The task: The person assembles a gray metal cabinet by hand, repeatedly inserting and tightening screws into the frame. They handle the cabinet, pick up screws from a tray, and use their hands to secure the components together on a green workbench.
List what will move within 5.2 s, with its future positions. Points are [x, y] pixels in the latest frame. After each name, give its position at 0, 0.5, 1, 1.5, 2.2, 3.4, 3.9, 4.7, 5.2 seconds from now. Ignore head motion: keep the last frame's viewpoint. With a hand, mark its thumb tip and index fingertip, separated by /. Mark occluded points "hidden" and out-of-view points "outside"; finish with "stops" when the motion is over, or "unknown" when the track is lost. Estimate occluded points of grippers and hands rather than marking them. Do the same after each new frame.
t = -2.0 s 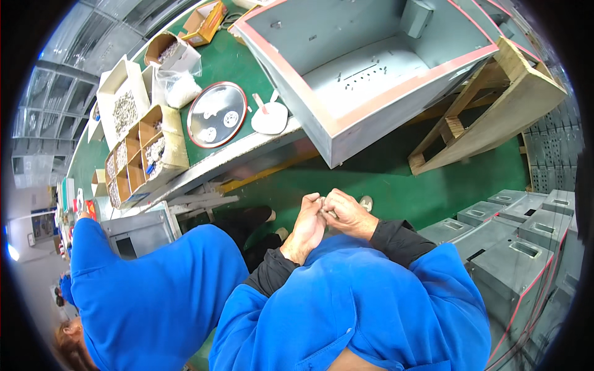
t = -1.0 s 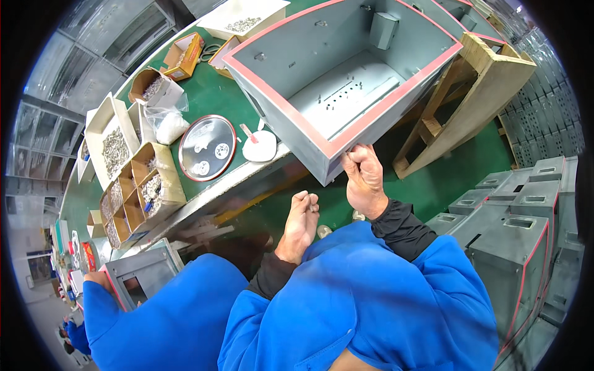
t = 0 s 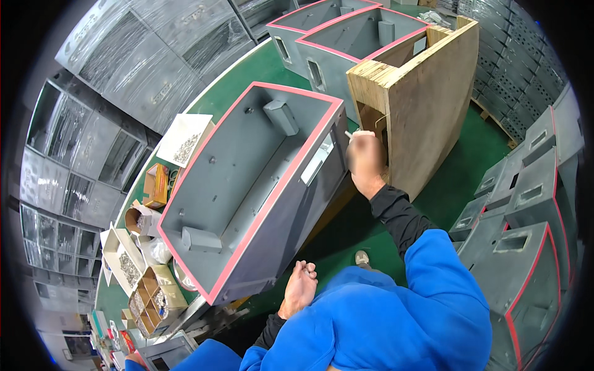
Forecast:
small silver screw: [349, 134] [344, 120] [341, 121] [337, 123] [337, 123] hidden hidden hidden hidden
left hand: [299, 262]/[305, 264] [308, 245]/[313, 246] [302, 243]/[313, 241] [311, 237]/[312, 236] [299, 262]/[306, 262] [252, 304]/[257, 302] [265, 266]/[267, 264] [212, 294]/[209, 294] [143, 281]/[139, 282]
right hand: [351, 141]/[354, 140] [342, 121]/[346, 120] [348, 122]/[348, 128] [332, 219]/[336, 221] [349, 171]/[349, 174] [366, 160]/[364, 161] [368, 167]/[368, 170] [256, 221]/[250, 204] [271, 200]/[273, 195]

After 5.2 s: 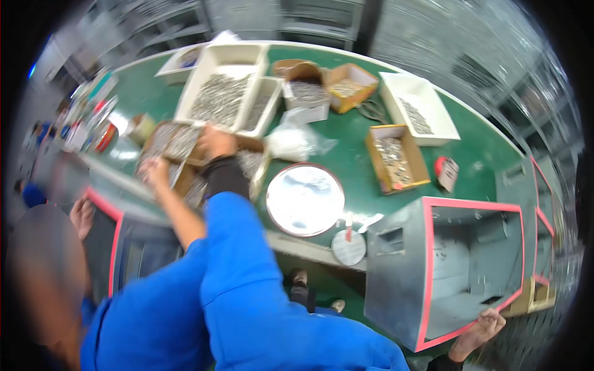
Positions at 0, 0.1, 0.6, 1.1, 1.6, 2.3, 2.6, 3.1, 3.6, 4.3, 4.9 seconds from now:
small silver screw: hidden hidden hidden hidden hidden hidden [376, 360] [411, 330] [411, 332] stops
handful of small silver screws: hidden hidden hidden hidden [365, 347] [373, 353] [383, 352] hidden hidden [374, 351] [389, 348]
left hand: [221, 134]/[212, 128] [202, 139]/[194, 134] [174, 143]/[171, 144] [303, 163]/[302, 165] [369, 340]/[371, 335] [376, 348]/[372, 351] [376, 344]/[371, 346] [406, 312]/[403, 311] [405, 313]/[399, 316] [366, 340]/[382, 340] [383, 351]/[378, 352]
right hand: [496, 320]/[494, 314] [499, 320]/[495, 317] [494, 320]/[489, 322] [494, 322]/[492, 319] [380, 354]/[389, 352] [374, 354]/[377, 355] [376, 351]/[384, 352] [404, 346]/[409, 342] [410, 342]/[412, 340] [366, 354]/[373, 356] [387, 356]/[390, 352]

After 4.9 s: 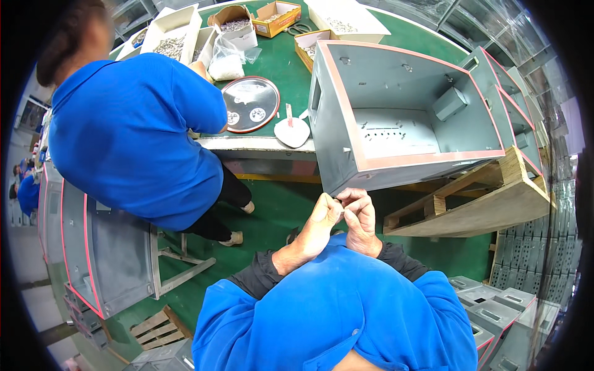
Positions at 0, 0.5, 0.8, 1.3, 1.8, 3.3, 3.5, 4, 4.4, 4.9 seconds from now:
small silver screw: hidden [347, 209] [336, 220] [337, 213] [344, 211] [347, 161] [352, 160] [347, 162] stops
handful of small silver screws: [344, 202] [351, 204] [357, 206] hidden hidden hidden hidden hidden [359, 216] [361, 223]
left hand: [337, 205]/[336, 214] [336, 203]/[341, 212] [325, 201]/[340, 210] [326, 201]/[340, 207] [341, 209]/[341, 220] [348, 165]/[346, 163] [346, 166]/[343, 163] [353, 216]/[351, 206] [311, 194]/[309, 196] [286, 141]/[291, 148]
right hand: [345, 213]/[349, 209] [355, 209]/[356, 206] [364, 204]/[366, 203] [337, 225]/[340, 219] [346, 215]/[349, 214] [368, 208]/[373, 210] [371, 207]/[371, 209] [368, 206]/[354, 206] [363, 206]/[356, 207] [374, 222]/[371, 223]

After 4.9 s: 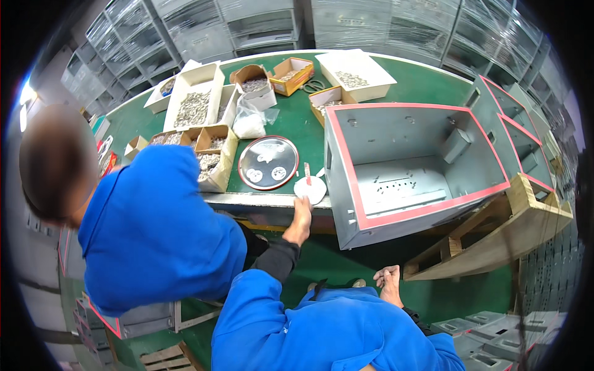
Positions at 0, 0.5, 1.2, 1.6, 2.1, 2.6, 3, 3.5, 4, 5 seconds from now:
small silver screw: hidden hidden hidden hidden hidden [460, 226] [482, 217] [491, 186] [494, 177] [495, 184]
handful of small silver screws: [373, 272] [374, 279] [446, 257] [461, 244] [460, 239] [459, 227] [469, 210] [483, 178] [483, 177] [467, 181]
left hand: [306, 199]/[310, 205] [371, 254]/[388, 273] [449, 250]/[448, 258] [460, 241]/[456, 246] [457, 231]/[459, 237] [457, 223]/[459, 229] [475, 222]/[471, 224] [489, 178]/[479, 180] [486, 177]/[480, 179] [472, 182]/[462, 184]
right hand: [387, 271]/[384, 272] [371, 288]/[381, 277] [443, 260]/[447, 257] [460, 245]/[464, 244] [460, 242]/[464, 239] [459, 234]/[462, 233] [479, 219]/[485, 216] [490, 188]/[494, 187] [495, 177]/[496, 178] [496, 184]/[498, 183]

